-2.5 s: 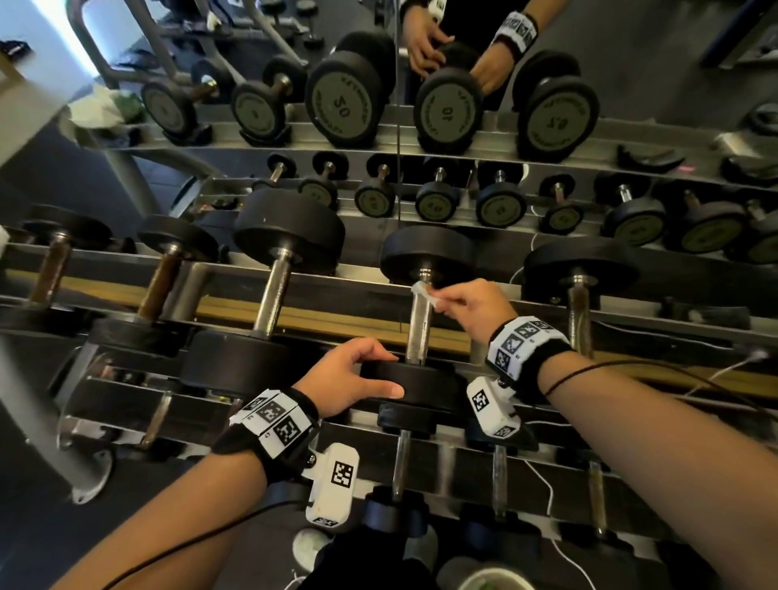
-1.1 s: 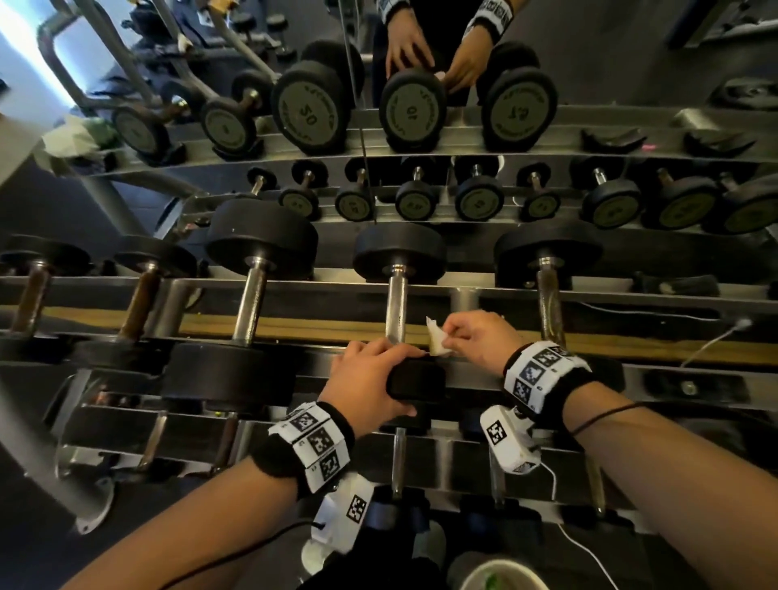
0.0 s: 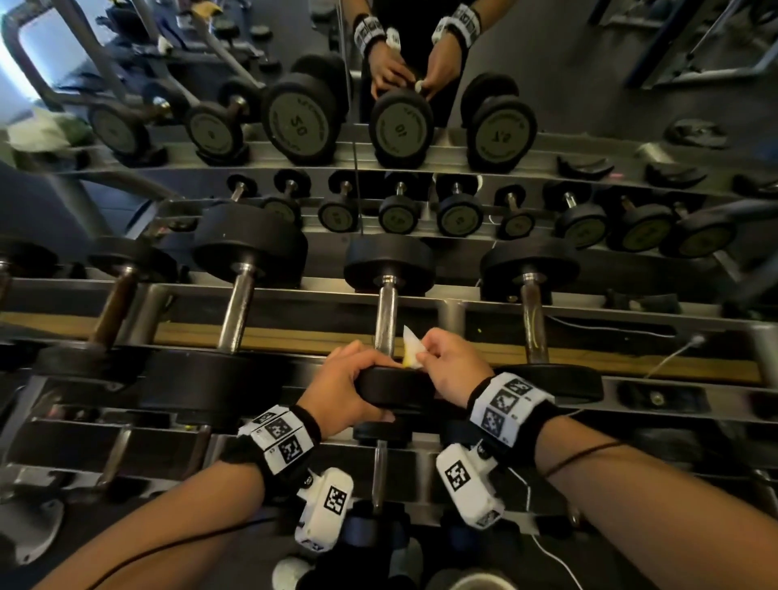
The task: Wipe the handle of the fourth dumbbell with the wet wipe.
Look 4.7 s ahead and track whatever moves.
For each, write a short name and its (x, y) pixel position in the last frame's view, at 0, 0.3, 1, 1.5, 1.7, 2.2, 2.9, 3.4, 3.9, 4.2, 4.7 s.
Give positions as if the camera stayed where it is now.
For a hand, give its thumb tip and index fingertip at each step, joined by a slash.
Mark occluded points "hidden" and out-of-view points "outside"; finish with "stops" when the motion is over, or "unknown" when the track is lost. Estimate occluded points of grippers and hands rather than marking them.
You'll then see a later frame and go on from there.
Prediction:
white wet wipe: (412, 348) (417, 307) (401, 351) (402, 331) (403, 345) (404, 310) (405, 314) (400, 327) (374, 326) (361, 310) (373, 308)
left hand: (395, 422)/(401, 372) (390, 419)/(395, 370) (388, 418)/(391, 372) (388, 418)/(391, 372) (387, 417)/(391, 371) (387, 418)/(389, 372) (389, 419)/(389, 371) (381, 368)/(377, 342) (368, 324)/(372, 325) (352, 315)/(355, 321) (375, 314)/(380, 304)
right hand: (415, 351)/(417, 358) (417, 316)/(421, 316) (402, 359)/(413, 365) (402, 340)/(404, 346) (406, 353)/(407, 359) (400, 313)/(399, 307) (405, 317)/(408, 311) (409, 328)/(402, 325) (390, 330)/(387, 312) (406, 367)/(398, 363) (412, 387)/(398, 366)

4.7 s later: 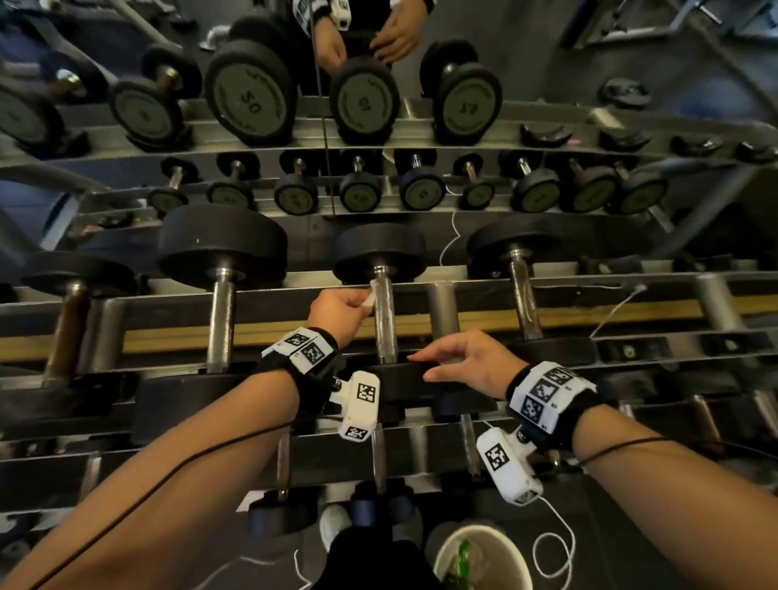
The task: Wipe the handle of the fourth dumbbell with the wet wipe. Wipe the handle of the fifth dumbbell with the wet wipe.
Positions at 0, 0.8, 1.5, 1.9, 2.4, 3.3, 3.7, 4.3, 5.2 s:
white wet wipe: (368, 300) (369, 305) (369, 324) (357, 303) (385, 345) (402, 320) (498, 309) (552, 285) (535, 302)
left hand: (372, 307)/(375, 295) (375, 316)/(379, 314) (366, 334)/(376, 320) (350, 316)/(361, 295) (371, 349)/(395, 336) (383, 319)/(401, 315) (476, 314)/(492, 311) (542, 327)/(547, 320) (562, 349)/(549, 343)
right hand: (425, 378)/(410, 360) (423, 379)/(412, 360) (423, 377)/(412, 358) (424, 378)/(412, 358) (424, 377)/(412, 359) (424, 355)/(418, 323) (494, 327)/(499, 309) (558, 289)/(556, 284) (544, 313)/(522, 307)

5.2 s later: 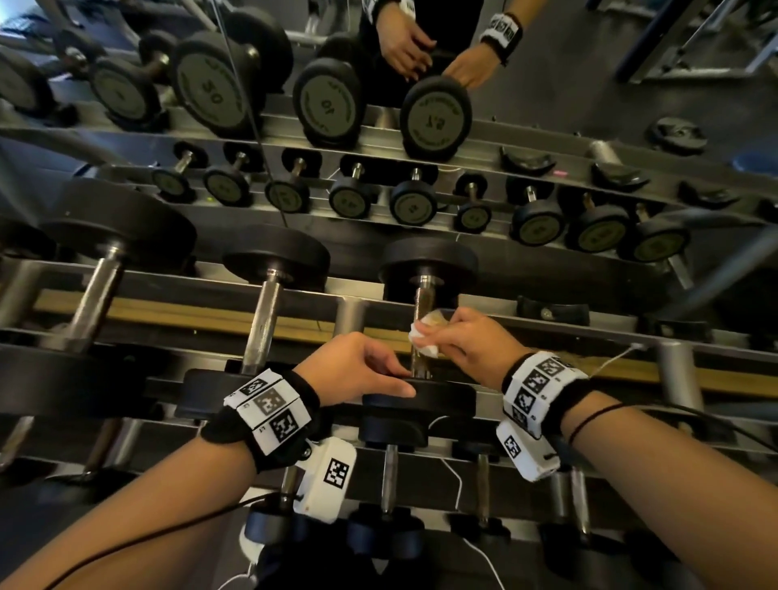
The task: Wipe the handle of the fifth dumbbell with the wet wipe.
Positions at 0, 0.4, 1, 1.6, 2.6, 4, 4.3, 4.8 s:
white wet wipe: (425, 336) (428, 298) (458, 329) (442, 317) (436, 363) (421, 336) (397, 325) (401, 336)
left hand: (415, 393)/(410, 384) (409, 398)/(409, 385) (409, 397)/(409, 385) (409, 397)/(407, 383) (408, 395)/(407, 384) (404, 343)/(413, 341) (386, 326)/(402, 324) (395, 334)/(394, 321)
right hand: (432, 350)/(411, 339) (440, 304)/(419, 294) (463, 328)/(455, 323) (439, 323)/(429, 318) (442, 366)/(432, 366) (436, 322)/(432, 319) (417, 342)/(401, 323) (439, 366)/(424, 332)

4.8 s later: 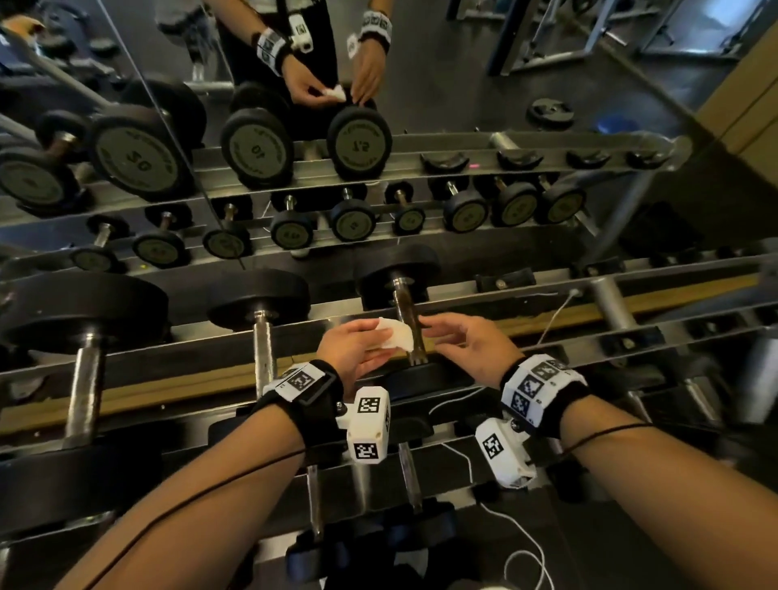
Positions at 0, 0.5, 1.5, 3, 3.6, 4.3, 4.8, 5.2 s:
white wet wipe: (395, 335) (385, 306) (398, 349) (418, 325) (412, 318) (388, 301) (398, 340) (409, 353)
left hand: (390, 334)/(384, 324) (386, 302)/(384, 305) (392, 353)/(393, 351) (416, 329)/(429, 330) (405, 326)/(419, 323) (385, 304)/(389, 302) (399, 343)/(404, 338) (408, 359)/(415, 358)
right hand: (435, 348)/(415, 324) (442, 374)/(440, 357) stops

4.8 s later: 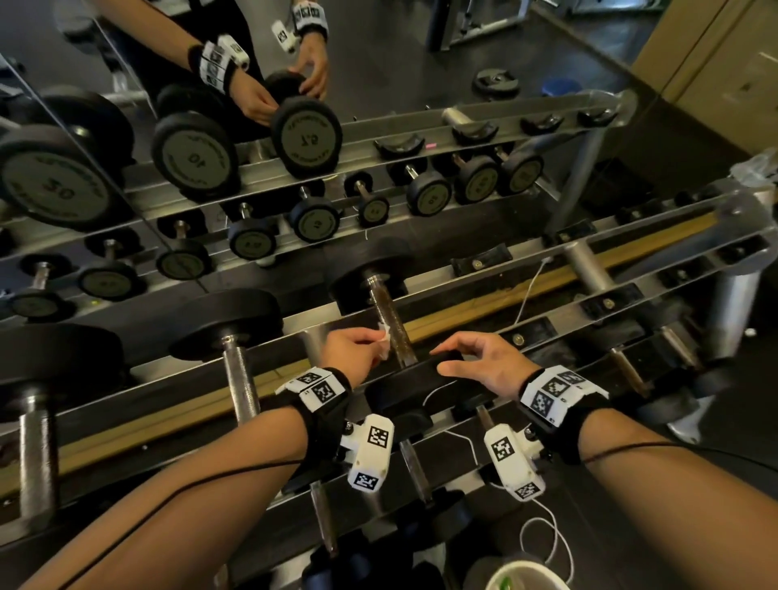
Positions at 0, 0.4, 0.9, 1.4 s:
white wet wipe: (383, 342) (396, 355) (394, 360) (605, 455)
left hand: (385, 344)/(388, 339) (397, 360)/(404, 358) (387, 366)/(399, 367) (580, 450)/(599, 448)
right hand: (437, 371)/(431, 357) (435, 372)/(429, 352) (438, 371)/(434, 351) (692, 464)/(681, 441)

